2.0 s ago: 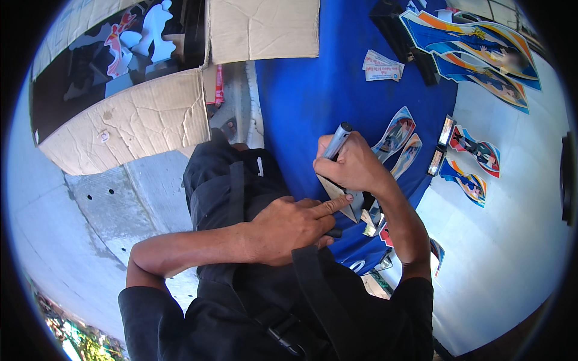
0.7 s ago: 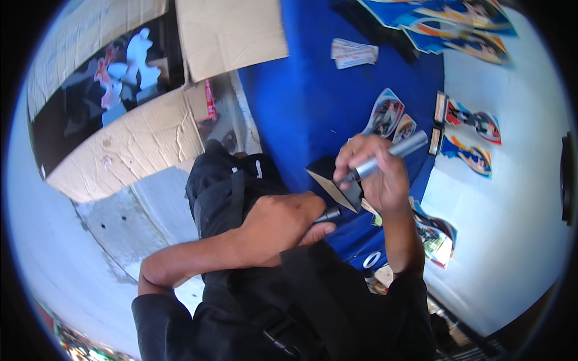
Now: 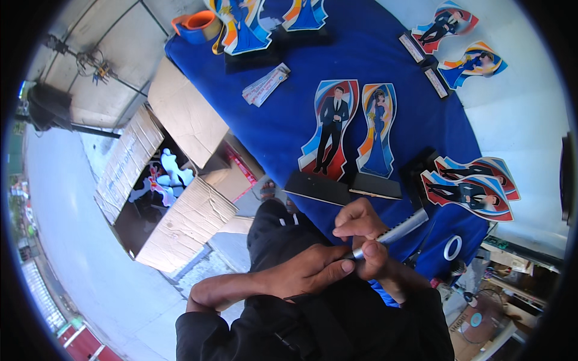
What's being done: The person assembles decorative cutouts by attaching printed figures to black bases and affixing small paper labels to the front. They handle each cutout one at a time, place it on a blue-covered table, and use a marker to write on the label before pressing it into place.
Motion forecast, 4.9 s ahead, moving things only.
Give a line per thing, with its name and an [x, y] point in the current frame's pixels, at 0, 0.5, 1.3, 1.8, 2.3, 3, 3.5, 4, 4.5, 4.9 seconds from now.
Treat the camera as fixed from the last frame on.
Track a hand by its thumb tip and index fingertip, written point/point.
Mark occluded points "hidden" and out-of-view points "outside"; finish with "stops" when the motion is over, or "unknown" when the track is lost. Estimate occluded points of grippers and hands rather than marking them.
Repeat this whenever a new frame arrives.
stack of printed paper labels: [266, 85] [266, 85] [270, 87] [299, 117] [299, 115] [291, 116] [273, 92] [279, 88] stops
printed label reading Male: hidden hidden hidden hidden [314, 103] [327, 98] [348, 129] [346, 140] [316, 150] [348, 153]
printed paper label: hidden hidden hidden hidden hidden [317, 107] [339, 141] [346, 165] [341, 171] hidden
left hand: [353, 264]/[343, 269] [262, 84]/[259, 69] [274, 94]/[279, 82] [311, 126]/[307, 110] [310, 123]/[313, 115] [295, 122]/[300, 110] [257, 92]/[259, 74] [348, 157]/[353, 125] [334, 132]/[337, 134] [346, 163]/[358, 152]
right hand: [367, 245]/[338, 227] [340, 291]/[339, 289] [312, 257]/[314, 253] [352, 253]/[347, 244] [328, 120]/[331, 118] [334, 119]/[335, 125] [364, 147]/[360, 142] [374, 143]/[373, 141] [358, 172]/[357, 161] [360, 162]/[373, 147]

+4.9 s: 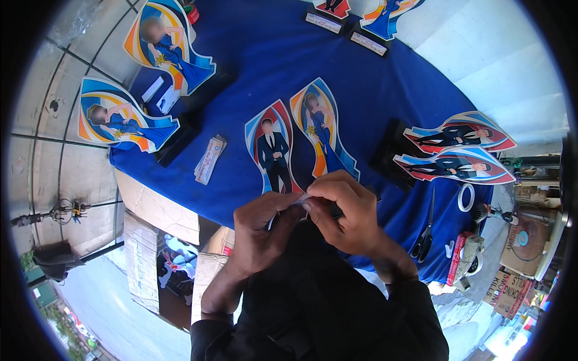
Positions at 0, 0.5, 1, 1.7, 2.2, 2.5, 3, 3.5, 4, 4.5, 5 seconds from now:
printed label reading Male: [291, 204] [285, 213] [285, 218] [286, 222] [298, 235] [307, 243] [297, 247] stops
white label backing strip: hidden hidden hidden hidden [230, 215] [244, 274] [248, 262] [247, 261] hidden hidden hidden
left hand: [295, 211]/[301, 195] [289, 213]/[294, 198] [289, 218]/[293, 207] [293, 228]/[300, 213] [200, 206]/[202, 205] [235, 238]/[242, 238] [268, 255]/[268, 257] [268, 253]/[266, 258] stops
right hand: [308, 204]/[309, 190] [310, 206]/[305, 192] [311, 213]/[304, 201] [311, 224]/[305, 211] [331, 243]/[334, 241] [334, 240]/[339, 233] [323, 245]/[328, 238] [321, 240]/[333, 216] stops

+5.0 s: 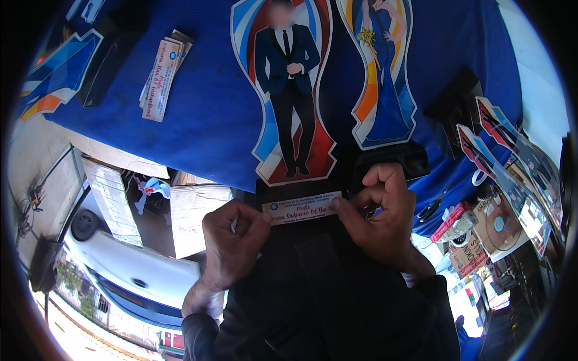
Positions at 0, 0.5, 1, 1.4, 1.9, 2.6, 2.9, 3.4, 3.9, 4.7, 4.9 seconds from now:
printed label reading Male: [302, 208] [302, 207] [302, 207] [302, 206] [303, 200] [328, 230] [330, 289] [371, 296] [407, 268] hidden hidden
suited man cutout on black base: [289, 99] [289, 99] [289, 99] [289, 99] [289, 99] [125, 159] [96, 238] [140, 332] outside hidden hidden
left hand: [264, 215]/[259, 223] [265, 213]/[260, 223] [266, 213]/[259, 223] [267, 212]/[258, 222] [244, 170]/[241, 161] [255, 246]/[236, 226] [252, 294]/[230, 291] [286, 319]/[246, 306] [357, 294]/[351, 278] [333, 183]/[319, 163] [331, 141]/[312, 122]
right hand: [339, 200]/[366, 181] [339, 200]/[365, 179] [339, 199]/[364, 180] [338, 198]/[363, 182] [352, 194]/[367, 189] [280, 258]/[381, 181] [377, 275]/[409, 246] [385, 317]/[460, 320] [400, 297]/[482, 283] unknown

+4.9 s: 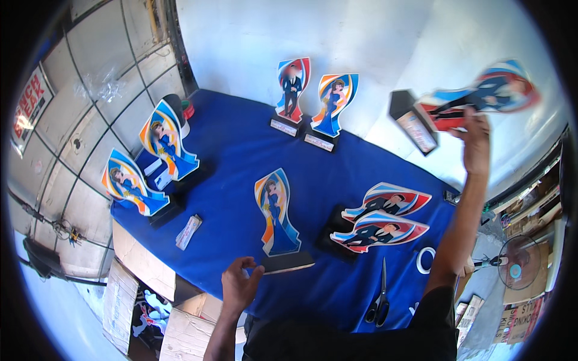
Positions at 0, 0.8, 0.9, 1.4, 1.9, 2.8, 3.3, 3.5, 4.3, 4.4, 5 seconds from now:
printed label reading Male: [416, 132] [356, 159] stops
printed paper label: hidden hidden hidden hidden hidden [215, 288] [242, 289] [241, 282] [243, 298] [242, 295] [228, 296]
suited man cutout on black base: [462, 102] [373, 127] stops
blue-gowned woman cutout on black base: [278, 220] [272, 235] [265, 254] [255, 244] stops
left hand: [259, 267]/[251, 261] [274, 280]/[261, 262] [266, 290]/[254, 273] [165, 299]/[161, 293] [138, 314]/[130, 315] [219, 310]/[221, 317] [244, 295]/[234, 282] [229, 297]/[218, 289] [238, 303]/[232, 288] [238, 303]/[232, 288] [226, 301]/[222, 288]
right hand: [466, 107]/[462, 106] [425, 145]/[424, 135] [453, 162]/[447, 152] [409, 270]/[405, 262] [364, 265]/[364, 258] [235, 300]/[226, 270] [252, 288]/[241, 285] [254, 280]/[252, 270] [252, 292]/[239, 289] [251, 292]/[238, 291] [244, 293]/[223, 290]

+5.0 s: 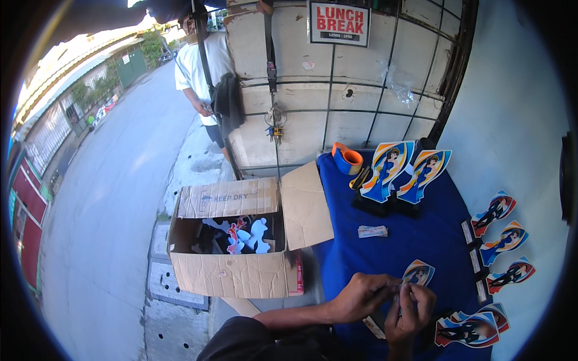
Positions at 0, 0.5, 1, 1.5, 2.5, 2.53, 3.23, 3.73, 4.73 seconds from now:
printed paper label: [397, 290] [403, 296] [407, 294] [405, 286] [410, 295] [409, 295] [404, 300] [418, 294] [399, 291]
left hand: [393, 291]/[402, 282] [399, 297]/[407, 291] [405, 289]/[409, 287] [403, 280]/[410, 278] [406, 293]/[415, 290] [406, 293]/[415, 290] [404, 299]/[411, 299] [416, 293]/[422, 290] [399, 285]/[407, 286]
right hand: [403, 297]/[405, 283] [408, 307]/[413, 290] [409, 304]/[416, 288] [415, 283]/[423, 272] [416, 305]/[422, 290] [416, 305]/[422, 290] [407, 313]/[419, 294] [418, 306]/[428, 290] [401, 303]/[411, 287]

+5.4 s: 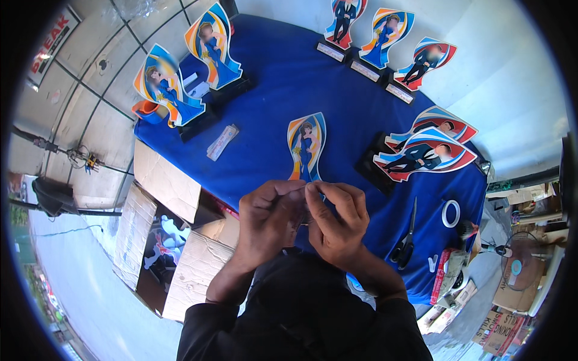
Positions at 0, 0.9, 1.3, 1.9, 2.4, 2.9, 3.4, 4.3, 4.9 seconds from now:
printed paper label: [296, 215] [290, 209] [273, 207] [282, 215] [295, 213] [295, 216] [293, 213] [296, 220] [302, 149]
left hand: [296, 192]/[305, 185] [286, 185]/[298, 177] [266, 181]/[277, 173] [275, 188]/[283, 179] [286, 196]/[295, 185] [289, 196]/[297, 185] [287, 197]/[295, 186] [293, 206]/[296, 197] [156, 250]/[145, 250]
right hand: [314, 206]/[307, 185] [310, 192]/[298, 174] [292, 184]/[274, 171] [300, 192]/[284, 179] [309, 196]/[298, 184] [309, 196]/[298, 186] [306, 199]/[292, 184] [303, 203]/[300, 204] [313, 215]/[317, 181]

